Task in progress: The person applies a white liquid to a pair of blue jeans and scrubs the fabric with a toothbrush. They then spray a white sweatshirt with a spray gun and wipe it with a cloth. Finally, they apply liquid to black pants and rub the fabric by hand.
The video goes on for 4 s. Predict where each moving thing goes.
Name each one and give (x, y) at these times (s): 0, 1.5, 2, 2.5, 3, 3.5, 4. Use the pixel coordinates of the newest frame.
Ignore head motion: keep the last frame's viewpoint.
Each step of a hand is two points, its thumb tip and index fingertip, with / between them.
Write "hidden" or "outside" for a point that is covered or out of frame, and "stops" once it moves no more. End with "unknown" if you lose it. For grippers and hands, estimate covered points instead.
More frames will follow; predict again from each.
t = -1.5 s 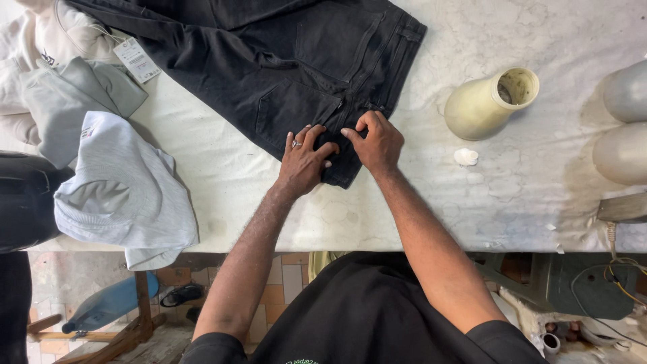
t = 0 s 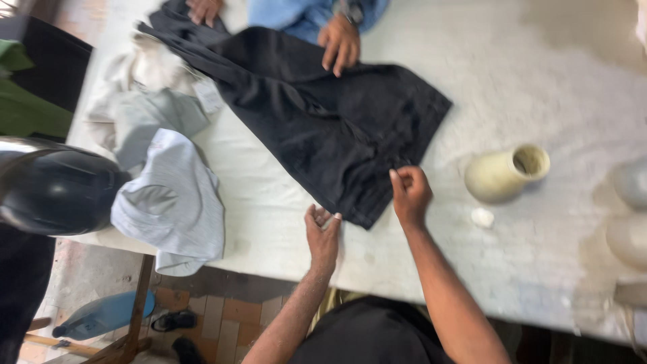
black pants: (318, 116) outside outside outside outside hidden hidden
small white cloth wad: (483, 216) (483, 216) (513, 292) outside outside stops
white sweatshirt with NY logo: (172, 202) (172, 202) (172, 202) (172, 202) (172, 202) (171, 195) (364, 207)
left hand: (339, 215)/(315, 206) (276, 222)/(276, 211) (387, 248)/(388, 227) (394, 230)/(392, 222) (392, 230)/(389, 220) (177, 198)/(133, 225) (384, 299)/(394, 266)
right hand: (392, 172)/(399, 173) (467, 237)/(504, 238) (493, 285)/(508, 284) outside outside (469, 271)/(479, 263) (440, 249)/(438, 236)

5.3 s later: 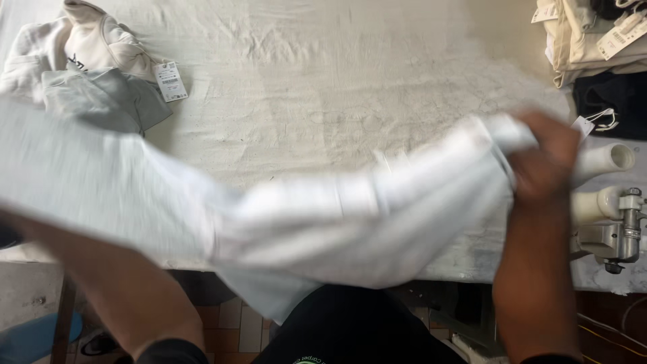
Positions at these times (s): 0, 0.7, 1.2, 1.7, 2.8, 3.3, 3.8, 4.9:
white sweatshirt with NY logo: (303, 222) (333, 158) (325, 148) (336, 170) (331, 175) (343, 164) (352, 161) (331, 184)
left hand: outside (283, 207)/(262, 194) (290, 187)/(269, 163) (285, 199)/(264, 177) (261, 199)/(239, 183) unknown
right hand: (505, 132)/(496, 120) (368, 218)/(372, 205) (346, 217)/(355, 199) (407, 260)/(402, 256) (460, 227)/(465, 225) (465, 227)/(475, 229) (465, 230)/(479, 232) (509, 209)/(506, 218)

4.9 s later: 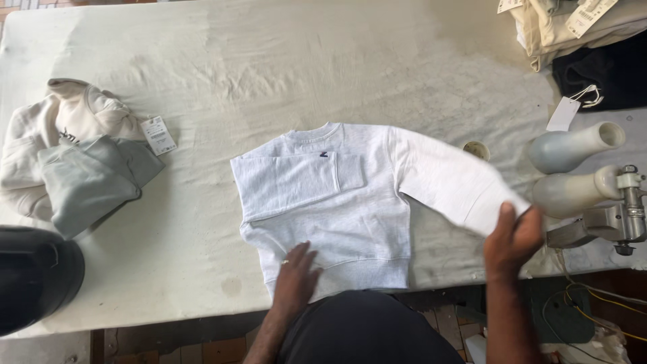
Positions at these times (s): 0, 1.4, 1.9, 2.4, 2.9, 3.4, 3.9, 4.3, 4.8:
white sweatshirt with NY logo: (329, 207) (320, 211) (326, 250) (324, 202) (326, 210) (325, 208) (326, 206) (324, 206) (336, 217)
left hand: (321, 271)/(313, 252) (251, 268)/(256, 276) (256, 313)/(242, 313) (263, 214)/(250, 198) (259, 222)/(254, 216) (279, 223)/(278, 207) (258, 243)/(237, 229) (258, 242)/(260, 243) (257, 216)/(250, 207)
right hand: (509, 203)/(508, 212) (403, 244)/(399, 246) (401, 293)/(388, 304) (378, 211)/(384, 194) (390, 222)/(389, 207) (384, 224)/(384, 209) (402, 221)/(411, 210) (402, 223)/(403, 231) (431, 199)/(412, 194)

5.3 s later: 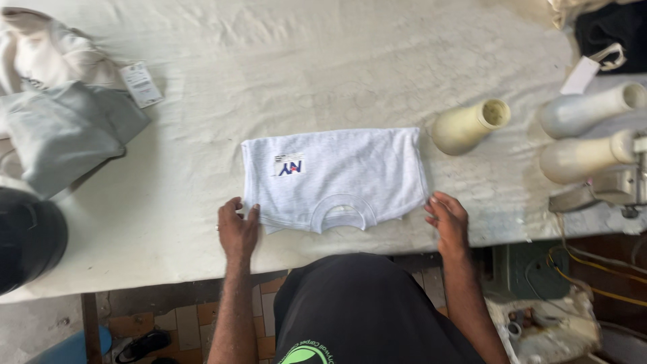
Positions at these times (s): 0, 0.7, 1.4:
white sweatshirt with NY logo: (336, 179) (329, 176) (323, 131)
left hand: (256, 207)/(239, 201) (241, 148)/(224, 128) (277, 175)/(268, 174)
right hand: (433, 200)/(436, 193) (440, 124)/(423, 120) (394, 182)/(395, 188)

